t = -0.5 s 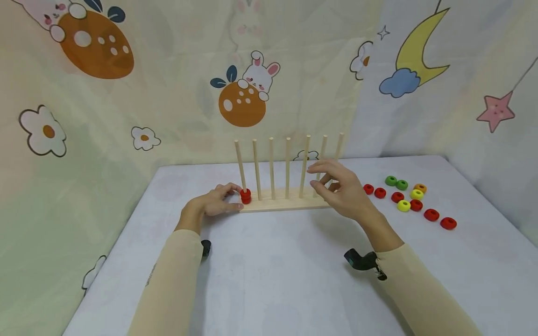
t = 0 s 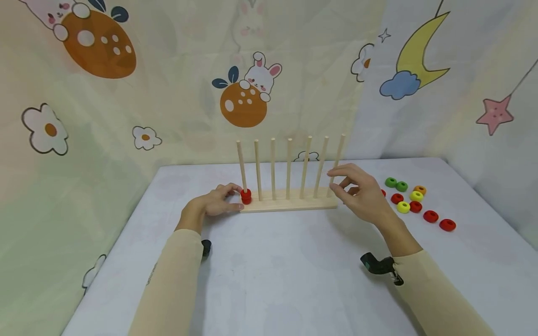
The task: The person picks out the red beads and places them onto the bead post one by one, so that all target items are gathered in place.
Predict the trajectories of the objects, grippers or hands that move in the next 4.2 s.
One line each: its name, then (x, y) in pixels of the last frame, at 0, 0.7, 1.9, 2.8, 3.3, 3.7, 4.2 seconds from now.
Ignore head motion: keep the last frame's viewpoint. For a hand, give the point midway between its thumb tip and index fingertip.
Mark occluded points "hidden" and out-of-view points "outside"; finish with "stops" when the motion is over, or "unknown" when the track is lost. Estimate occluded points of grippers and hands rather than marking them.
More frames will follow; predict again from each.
right hand: (333, 182) (350, 184) (366, 187) (366, 196) (361, 201) (358, 198) (359, 185)

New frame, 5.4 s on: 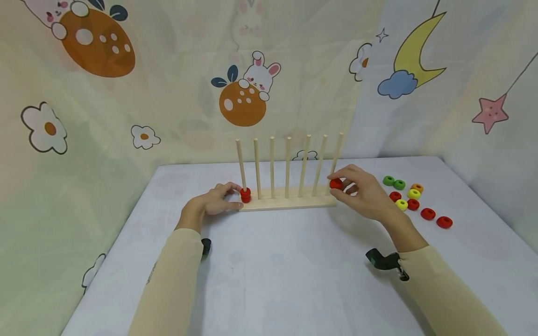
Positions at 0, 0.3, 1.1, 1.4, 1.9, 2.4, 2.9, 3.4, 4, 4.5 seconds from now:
red bead: (335, 184) (331, 184) (314, 180) (308, 178) (292, 173) (278, 167) (263, 160) (253, 153) (241, 139) (241, 166)
right hand: (333, 187) (327, 187) (310, 184) (304, 183) (288, 178) (273, 172) (259, 164) (249, 156) (237, 141) (233, 142)

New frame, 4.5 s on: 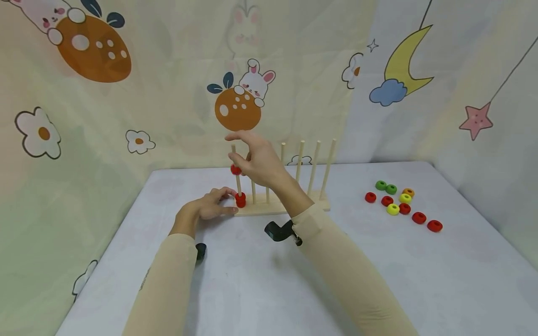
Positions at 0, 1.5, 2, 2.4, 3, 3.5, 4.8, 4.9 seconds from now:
red bead: (236, 170) (240, 192) stops
right hand: (228, 147) (260, 180) (281, 187) (297, 189) (313, 191) (334, 184) (362, 191) (364, 192)

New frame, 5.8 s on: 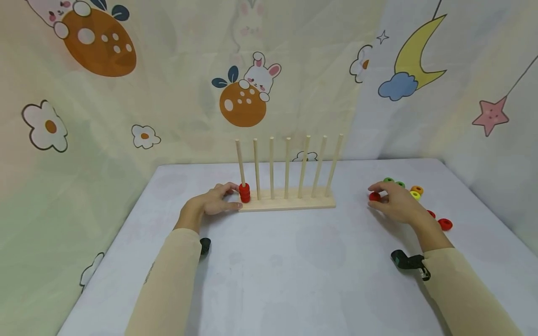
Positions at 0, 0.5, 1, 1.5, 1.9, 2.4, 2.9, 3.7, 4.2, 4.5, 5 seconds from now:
red bead: (375, 197) (371, 198) (368, 192) (358, 185) (351, 182) (340, 180) (330, 170) (305, 170) (292, 167) (286, 165) (270, 157)
right hand: (372, 199) (370, 200) (363, 192) (353, 189) (349, 185) (337, 184) (326, 173) (300, 174) (287, 172) (281, 171) (265, 162)

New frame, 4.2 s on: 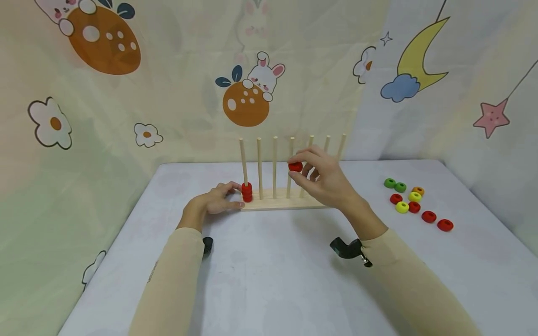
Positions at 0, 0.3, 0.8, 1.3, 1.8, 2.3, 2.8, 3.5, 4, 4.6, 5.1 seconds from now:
red bead: (295, 167) (290, 165) (274, 157) (262, 152) (251, 144) (243, 138) (240, 139) (246, 182) stops
right hand: (291, 171) (285, 170) (269, 161) (258, 155) (247, 147) (240, 140) (235, 142) (247, 148) (271, 155) (302, 164) (320, 172)

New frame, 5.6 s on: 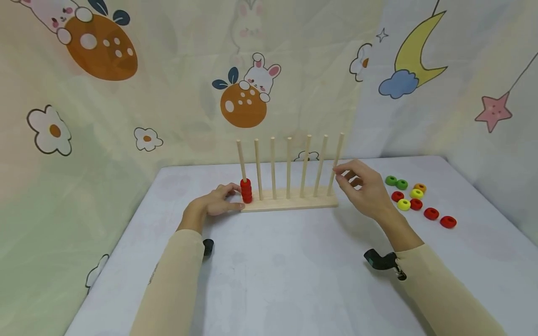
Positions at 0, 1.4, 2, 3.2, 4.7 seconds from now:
red bead: (448, 221) (448, 221) (448, 221) (448, 221) (436, 203)
right hand: (339, 176) (387, 192) (410, 198) (430, 213) (433, 198)

